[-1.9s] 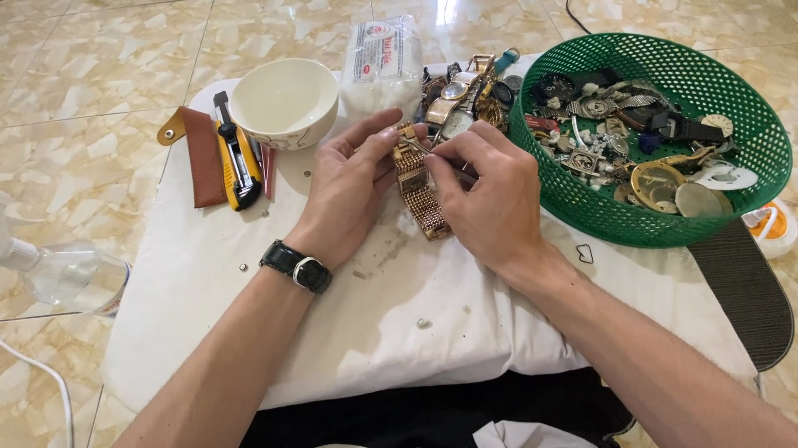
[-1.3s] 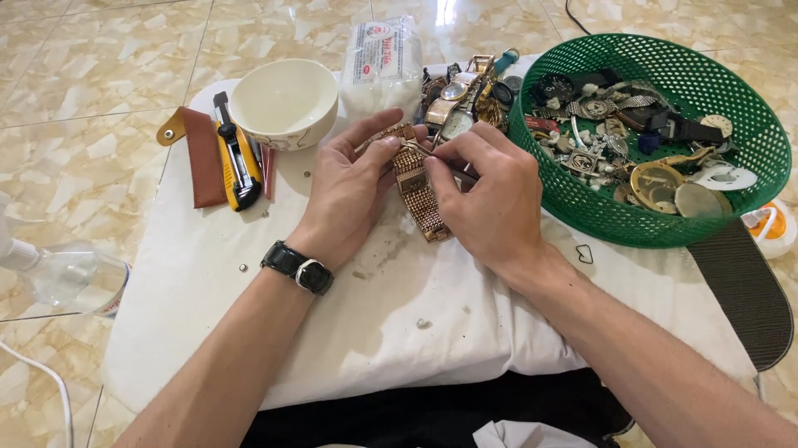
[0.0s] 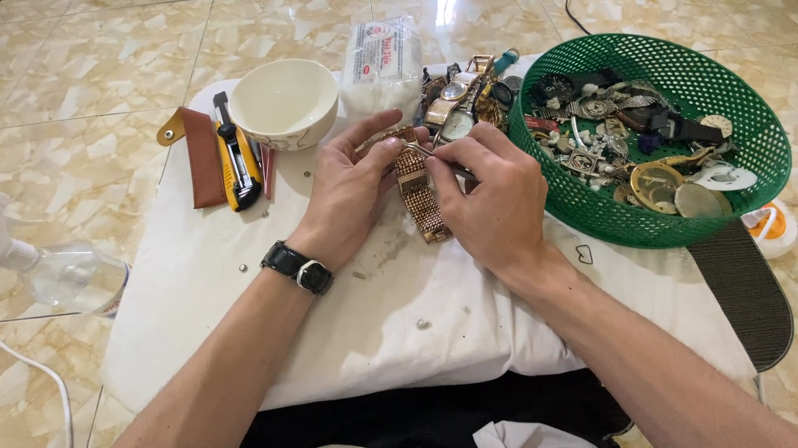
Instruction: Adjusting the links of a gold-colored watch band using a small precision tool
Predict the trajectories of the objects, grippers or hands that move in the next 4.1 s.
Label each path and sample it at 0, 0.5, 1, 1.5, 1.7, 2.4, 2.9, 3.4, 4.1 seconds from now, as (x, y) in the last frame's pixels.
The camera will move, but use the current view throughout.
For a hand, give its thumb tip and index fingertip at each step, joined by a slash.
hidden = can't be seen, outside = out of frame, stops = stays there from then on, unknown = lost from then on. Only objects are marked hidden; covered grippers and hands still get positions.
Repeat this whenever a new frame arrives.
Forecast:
left hand: (399, 140)/(402, 105) (400, 142)/(405, 108) (399, 141)/(406, 109) (400, 137)/(407, 106) (398, 134)/(407, 110) (399, 142)/(406, 107) (400, 142)/(406, 108) (415, 147)/(413, 103) (403, 147)/(408, 106)

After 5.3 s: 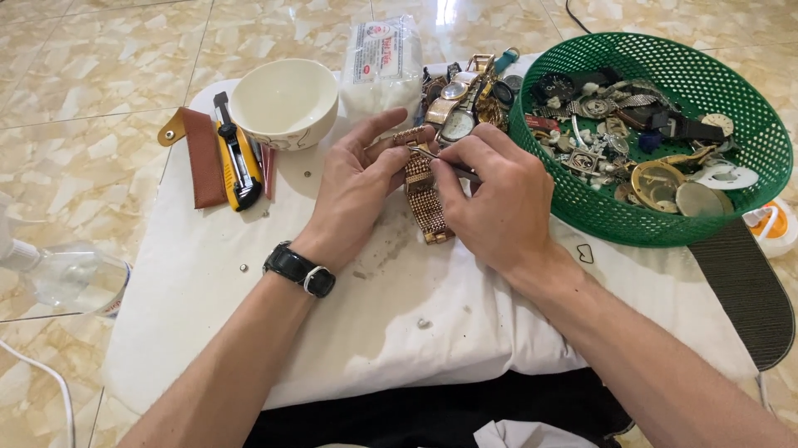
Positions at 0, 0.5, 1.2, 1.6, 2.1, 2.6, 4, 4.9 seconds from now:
left hand: (407, 152)/(409, 105) (407, 148)/(411, 102) (411, 140)/(405, 114) (420, 137)/(409, 121) (429, 143)/(421, 131) (428, 145)/(414, 136) (419, 144)/(415, 129) (417, 141)/(415, 130)
right hand: (438, 162)/(442, 160) (439, 162)/(441, 162) (446, 151)/(448, 153) (442, 149)/(447, 154) (447, 146)/(450, 149) (442, 150)/(447, 154) (437, 154)/(441, 158) (442, 151)/(445, 153)

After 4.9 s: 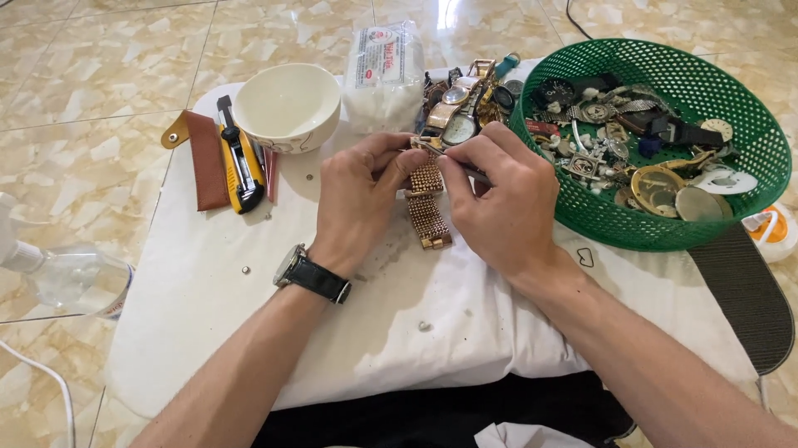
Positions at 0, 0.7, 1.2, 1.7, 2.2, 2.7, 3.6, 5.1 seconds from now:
metal tweezers: (468, 172) (468, 171) (479, 160) (480, 163) (470, 169) (461, 175) (464, 174) (472, 168)
left hand: (419, 146)/(417, 134) (418, 144)/(414, 134) (415, 136)/(406, 126) (409, 132)/(405, 124) (405, 128)/(413, 143) (367, 116)/(370, 108) (403, 143)/(391, 103) (432, 144)/(413, 133)
right hand: (444, 155)/(447, 157) (445, 157)/(448, 161) (454, 142)/(457, 146) (453, 144)/(458, 149) (446, 152)/(451, 154) (437, 162)/(442, 165) (439, 156)/(444, 159) (450, 150)/(453, 152)

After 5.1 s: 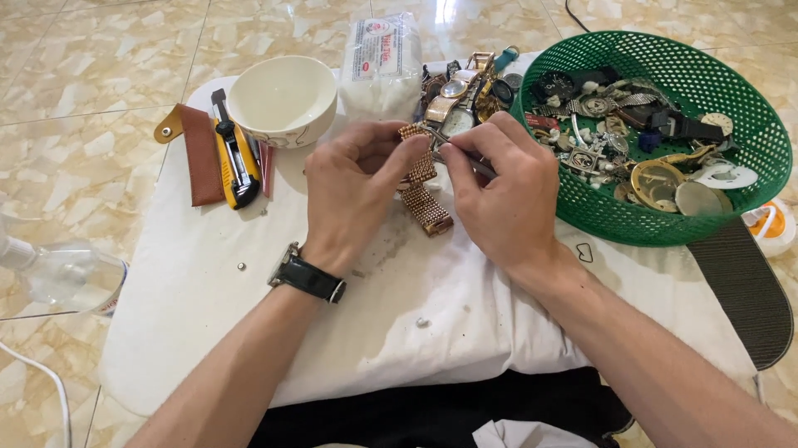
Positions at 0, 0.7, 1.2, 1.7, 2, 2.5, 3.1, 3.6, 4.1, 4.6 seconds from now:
gold metal-band watch: (418, 180) (418, 179) (417, 176) (416, 175) (417, 174) (412, 144) (399, 105) (400, 95) (417, 120) (409, 118)
metal tweezers: (471, 162) (472, 161) (469, 161) (467, 164) (472, 152) (447, 126) (472, 171) (474, 175) (475, 186) (470, 198)
left hand: (430, 137)/(411, 126) (422, 140)/(413, 125) (416, 145)/(406, 120) (413, 144)/(405, 116) (409, 134)/(399, 111) (370, 107)/(357, 89) (354, 45)/(383, 35) (378, 29)/(394, 28) (391, 51)/(413, 38) (385, 54)/(391, 33)
right hand: (449, 143)/(452, 145) (444, 139)/(449, 143) (436, 141)/(441, 141) (435, 142)/(437, 140) (446, 133)/(448, 135) (446, 133)/(446, 136) (469, 116)/(459, 140) (470, 115)/(460, 154) (431, 147)/(438, 151) (425, 174)/(437, 166)

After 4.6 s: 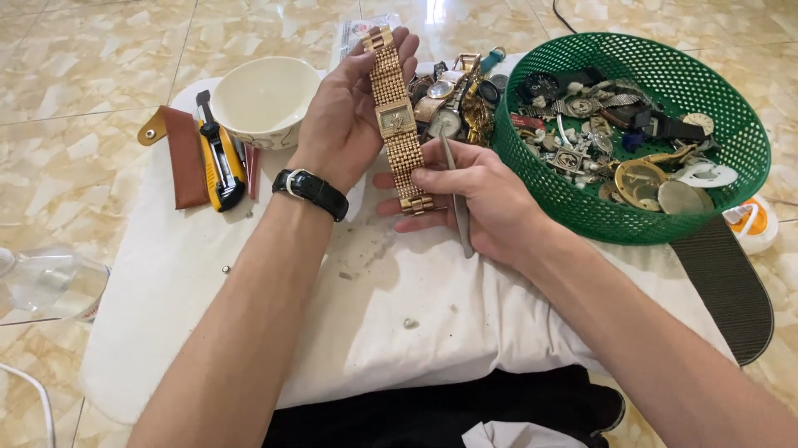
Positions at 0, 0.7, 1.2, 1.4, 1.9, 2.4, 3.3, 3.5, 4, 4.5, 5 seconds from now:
gold metal-band watch: (395, 119) (394, 137) (399, 151) (390, 152) (388, 148) (406, 141) (417, 154) (420, 154) (446, 139) (416, 122) (365, 146)
metal tweezers: (456, 199) (459, 203) (463, 211) (462, 212) (459, 214) (483, 204) (480, 175) (471, 198) (471, 194) (477, 179) (471, 189)
left hand: (371, 55)/(377, 35) (365, 51)/(402, 54) (376, 69)/(399, 58) (368, 63)/(391, 58) (359, 57)/(381, 51) (353, 53)/(373, 46) (409, 135)/(421, 140) (428, 173)/(456, 159) (437, 182)/(470, 129) (398, 129)/(411, 129) (335, 41)/(369, 109)
right hand: (412, 175)/(423, 168) (414, 157)/(398, 171) (412, 187)/(391, 188) (411, 190)/(387, 193) (411, 208)/(376, 191) (437, 168)/(429, 163) (464, 111)/(455, 93) (472, 90)/(445, 96) (468, 91)/(420, 107) (450, 127)/(445, 100) (424, 154)/(390, 132)

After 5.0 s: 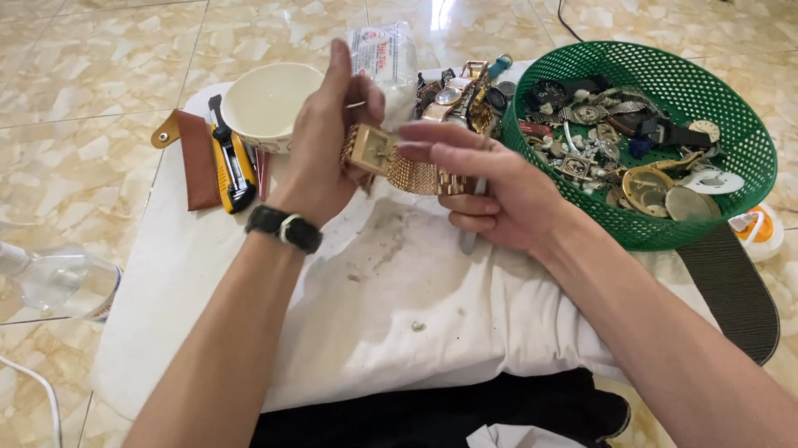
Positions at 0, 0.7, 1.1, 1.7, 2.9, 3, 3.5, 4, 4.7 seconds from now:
gold metal-band watch: (373, 149) (394, 130) (409, 132) (421, 126) (399, 120) (399, 120) (399, 121) (402, 125) (344, 128)
metal tweezers: (478, 193) (468, 181) (468, 175) (439, 151) (442, 130) (442, 131) (441, 134) (451, 125) (448, 153)
left hand: (344, 46)/(377, 113) (344, 20)/(412, 100) (364, 30)/(445, 84) (399, 74)/(423, 101) (397, 87)/(406, 118) (396, 85)/(402, 123) (399, 91)/(406, 122) (398, 86)/(416, 93) (318, 72)/(331, 100)
right hand: (430, 158)/(397, 135) (403, 187)/(394, 192) (415, 154)/(403, 171) (407, 147)/(392, 152) (443, 129)/(436, 107) (445, 130)/(437, 104) (440, 130)/(434, 110) (451, 121)/(447, 100) (443, 153)/(436, 143)

